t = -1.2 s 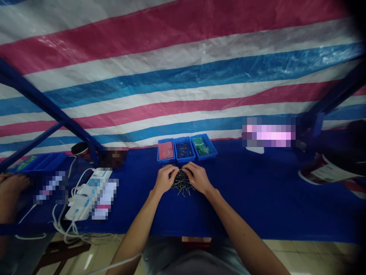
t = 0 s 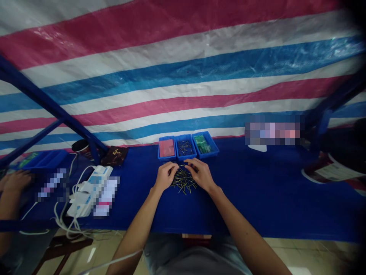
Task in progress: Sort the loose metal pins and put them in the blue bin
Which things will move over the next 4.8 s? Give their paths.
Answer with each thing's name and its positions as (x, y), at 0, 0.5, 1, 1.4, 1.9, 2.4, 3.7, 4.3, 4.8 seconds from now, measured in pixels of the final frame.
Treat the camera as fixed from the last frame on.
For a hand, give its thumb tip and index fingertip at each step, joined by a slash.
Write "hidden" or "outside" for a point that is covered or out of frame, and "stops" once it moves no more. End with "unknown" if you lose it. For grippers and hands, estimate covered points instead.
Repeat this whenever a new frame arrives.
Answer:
thin metal pin: (182, 166) (182, 166) (182, 166) (182, 167) (183, 168) (188, 147) hidden hidden hidden
right hand: (186, 166)/(184, 162) (187, 166)/(182, 165) (187, 166)/(183, 166) (187, 166)/(184, 168) (187, 164)/(191, 173) (193, 149)/(191, 149) (192, 168)/(192, 171) (187, 168)/(184, 170) (184, 169)/(181, 170)

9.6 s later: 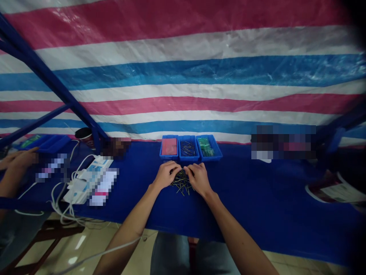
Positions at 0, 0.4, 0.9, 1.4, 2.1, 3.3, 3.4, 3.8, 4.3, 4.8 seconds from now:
left hand: (181, 168)/(182, 170) (179, 166)/(180, 169) (179, 167)/(181, 170) (180, 167)/(182, 170) (176, 163)/(178, 164) (164, 172)/(164, 174) (164, 172)/(163, 174) (163, 168)/(164, 170) (169, 164)/(171, 155) (166, 161)/(171, 158)
right hand: (185, 167)/(187, 176) (185, 169)/(183, 168) (186, 168)/(184, 171) (188, 166)/(193, 176) (196, 172)/(196, 170) (198, 177)/(198, 180) (198, 177)/(197, 179) (198, 176)/(197, 178) (199, 175)/(198, 177) (200, 174)/(198, 176)

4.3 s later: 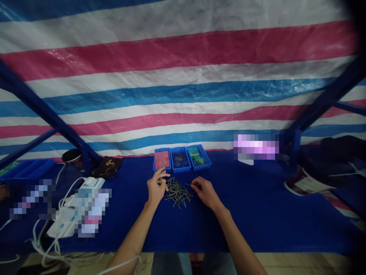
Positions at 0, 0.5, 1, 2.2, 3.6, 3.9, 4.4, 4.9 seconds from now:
thin metal pin: (188, 185) (189, 183) (189, 183) (189, 183) (189, 183) (181, 175) (179, 179) (177, 180)
left hand: (164, 178)/(164, 168) (161, 175)/(164, 171) (157, 177)/(164, 169) (169, 180)/(163, 169) (174, 178)/(170, 163) (172, 179)/(175, 172) (176, 182)/(178, 180) (176, 182)/(178, 182)
right hand: (193, 185)/(192, 187) (194, 184)/(193, 186) (193, 184)/(192, 186) (193, 183)/(192, 187) (194, 183)/(192, 186) (186, 175)/(184, 178) (183, 177)/(181, 180) (180, 180)/(175, 180)

